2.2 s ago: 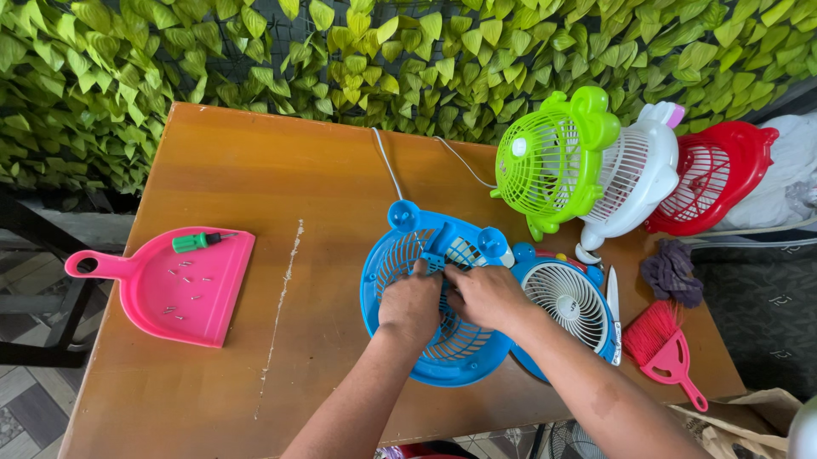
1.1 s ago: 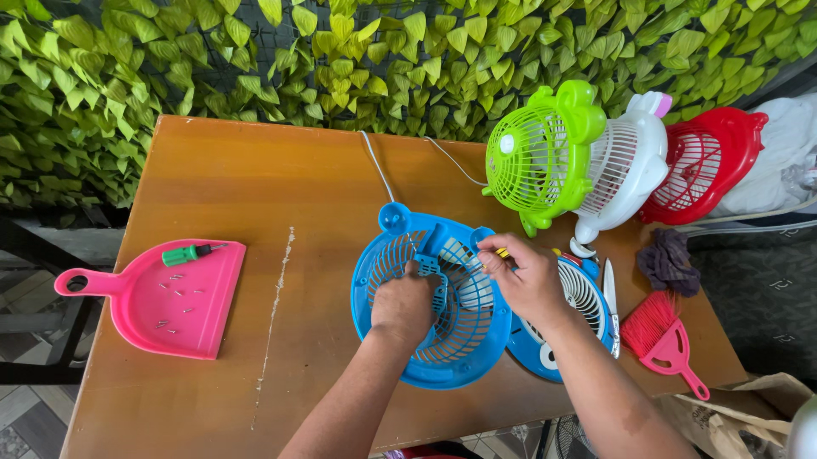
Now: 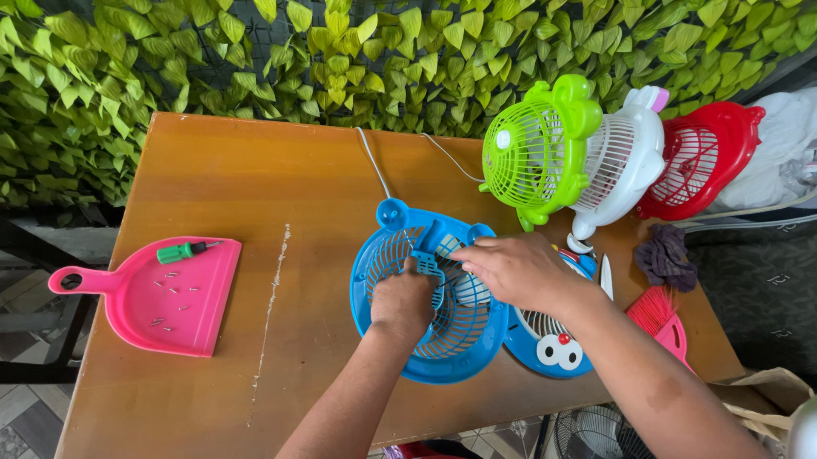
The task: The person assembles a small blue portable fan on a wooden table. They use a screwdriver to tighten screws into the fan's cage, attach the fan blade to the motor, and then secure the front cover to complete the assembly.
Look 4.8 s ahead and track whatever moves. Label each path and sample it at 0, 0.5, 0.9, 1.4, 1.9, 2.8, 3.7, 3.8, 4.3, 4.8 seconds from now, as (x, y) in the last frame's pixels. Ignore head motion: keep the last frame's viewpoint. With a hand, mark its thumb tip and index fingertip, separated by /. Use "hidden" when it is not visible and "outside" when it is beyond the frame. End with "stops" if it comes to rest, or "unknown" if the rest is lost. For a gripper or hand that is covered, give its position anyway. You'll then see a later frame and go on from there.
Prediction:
right hand: (467, 270)/(456, 256) (465, 271)/(472, 249) (462, 277)/(479, 260) (462, 272)/(475, 253) (462, 280)/(475, 265) (472, 275)/(479, 263) (471, 281)/(478, 269) (477, 293)/(477, 274) (473, 289)/(480, 280) (470, 290)/(476, 280)

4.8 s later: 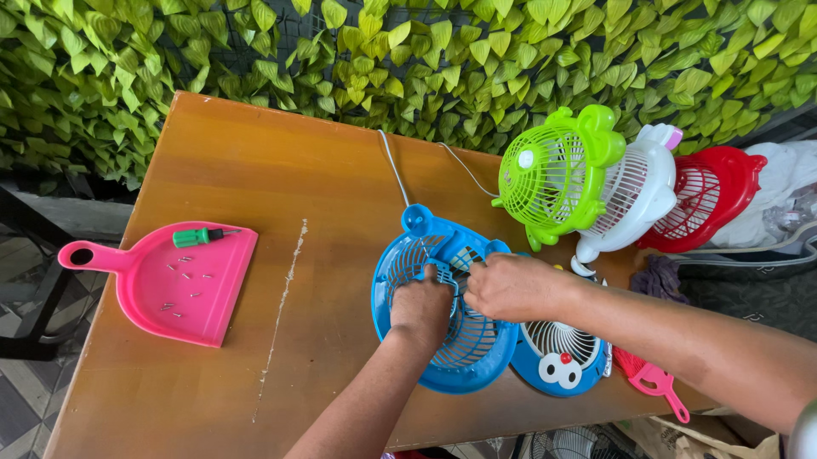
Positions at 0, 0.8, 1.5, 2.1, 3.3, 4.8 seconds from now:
yellow and black screwdriver: hidden hidden (477, 264) (454, 255) hidden (338, 260)
left hand: (431, 314)/(435, 302) (430, 317)/(437, 303) (412, 299)/(417, 302) (413, 308)/(405, 311) (414, 309)/(413, 310) (196, 284)/(201, 286)
right hand: (482, 300)/(489, 291) (479, 296)/(487, 291) (495, 270)/(478, 259) (470, 278)/(464, 273) (444, 276)/(449, 263) (324, 260)/(335, 259)

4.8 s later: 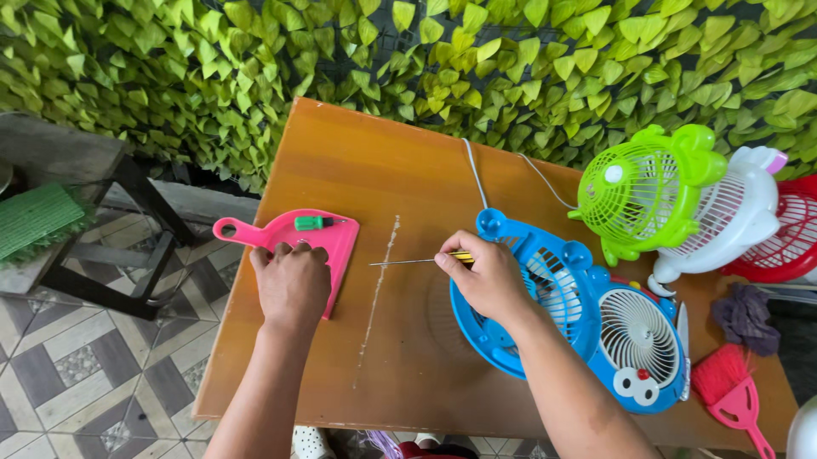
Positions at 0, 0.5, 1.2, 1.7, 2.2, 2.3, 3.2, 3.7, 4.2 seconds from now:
yellow and black screwdriver: (449, 258) (541, 263) (583, 284) (613, 299) (589, 296) (590, 294) (589, 287) (593, 289) (577, 286)
left hand: (315, 266)/(318, 269) (318, 265)/(317, 265) (568, 280)/(573, 290) (585, 267)/(586, 276) (526, 258)/(522, 258) (513, 255)/(510, 255) (500, 266)/(499, 267) (501, 266)/(497, 268) (480, 241)/(474, 242)
right hand: (438, 256)/(445, 256) (535, 261)/(533, 258) (583, 283)/(589, 275) (590, 272)/(589, 271) (571, 266)/(569, 265) (571, 266)/(569, 264) (568, 274)/(565, 271) (571, 277)/(569, 276) (578, 259)/(568, 250)

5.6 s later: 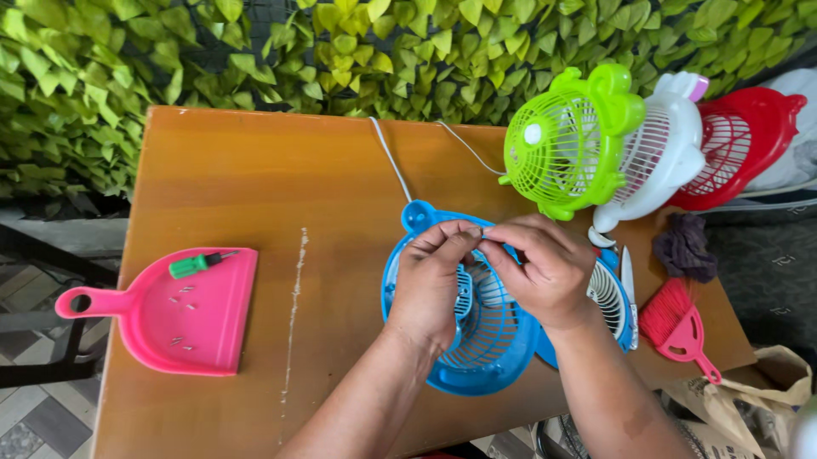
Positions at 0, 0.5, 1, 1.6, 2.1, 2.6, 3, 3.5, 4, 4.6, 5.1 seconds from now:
yellow and black screwdriver: (522, 259) hidden hidden (524, 236) (517, 245) (496, 238) (491, 237) (485, 238) (468, 246) (474, 238) (473, 240)
blue slotted motor housing: (462, 296) (455, 282) (451, 282) (452, 286) (462, 296) (443, 288) (447, 287) stops
small metal screw: (481, 236) hidden hidden hidden (472, 260) hidden hidden hidden hidden hidden hidden
left hand: (473, 232)/(478, 235) (451, 307)/(446, 300) (450, 321)/(446, 303) (471, 311)/(451, 288) (463, 262)/(473, 263) (440, 322)/(439, 304) (446, 318)/(446, 300) (446, 319)/(448, 300) (444, 320)/(447, 303) stops
right hand: (480, 237)/(495, 227) (477, 267)/(471, 263) (468, 262)/(460, 261) (512, 221)/(495, 196) (526, 237)/(519, 224) (496, 242)/(497, 235) (488, 240)/(487, 234) (482, 243)/(482, 237) (469, 256)/(478, 233) (469, 246)/(476, 225) (466, 250)/(478, 229)

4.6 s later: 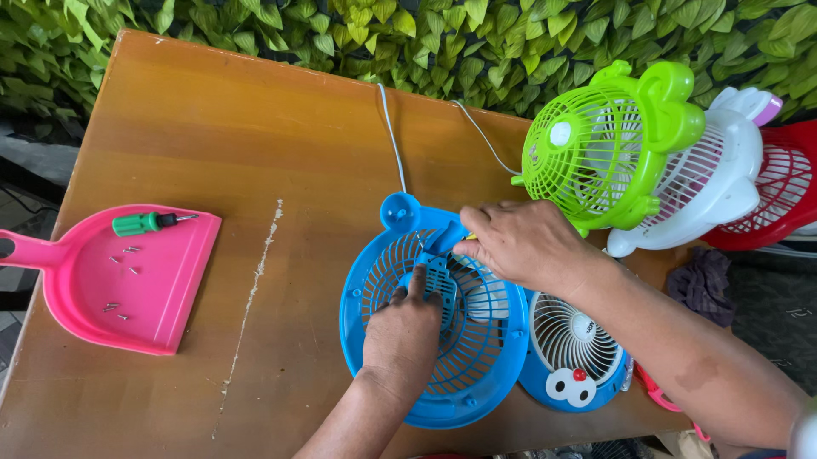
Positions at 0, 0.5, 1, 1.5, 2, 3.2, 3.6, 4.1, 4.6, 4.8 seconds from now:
yellow and black screwdriver: (470, 237) (468, 240) (468, 242) (463, 239) (462, 236) (481, 249) (473, 253) (474, 249) (499, 251) (493, 250)
right hand: (462, 246)/(475, 222) (459, 249)/(477, 228) (454, 251)/(479, 233) (458, 246)/(478, 228) (453, 246)/(468, 225) (469, 259)/(492, 241) (460, 262)/(482, 242) (459, 258)/(477, 245) (501, 262)/(502, 250) (495, 260)/(495, 247)

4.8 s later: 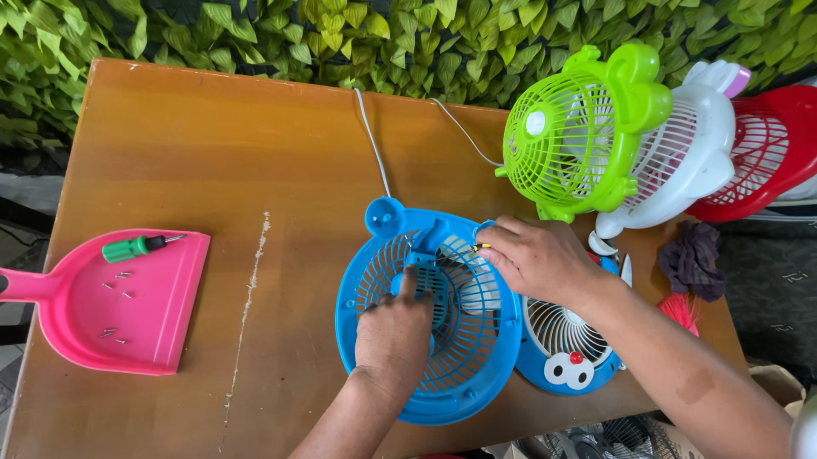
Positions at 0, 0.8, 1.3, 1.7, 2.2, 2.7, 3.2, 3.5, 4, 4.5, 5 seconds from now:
yellow and black screwdriver: (480, 246) (466, 249) (467, 250) (461, 247) (465, 246) (462, 243) (466, 251) (469, 248) (464, 248) (473, 239) (469, 242)
right hand: (483, 256)/(481, 242) (458, 258)/(468, 234) (462, 261)/(473, 236) (462, 257)/(473, 235) (458, 257)/(473, 236) (447, 251)/(470, 236) (463, 259)/(476, 237) (464, 255)/(472, 233) (464, 258)/(480, 235) (462, 249)/(484, 238) (460, 250)/(477, 233)

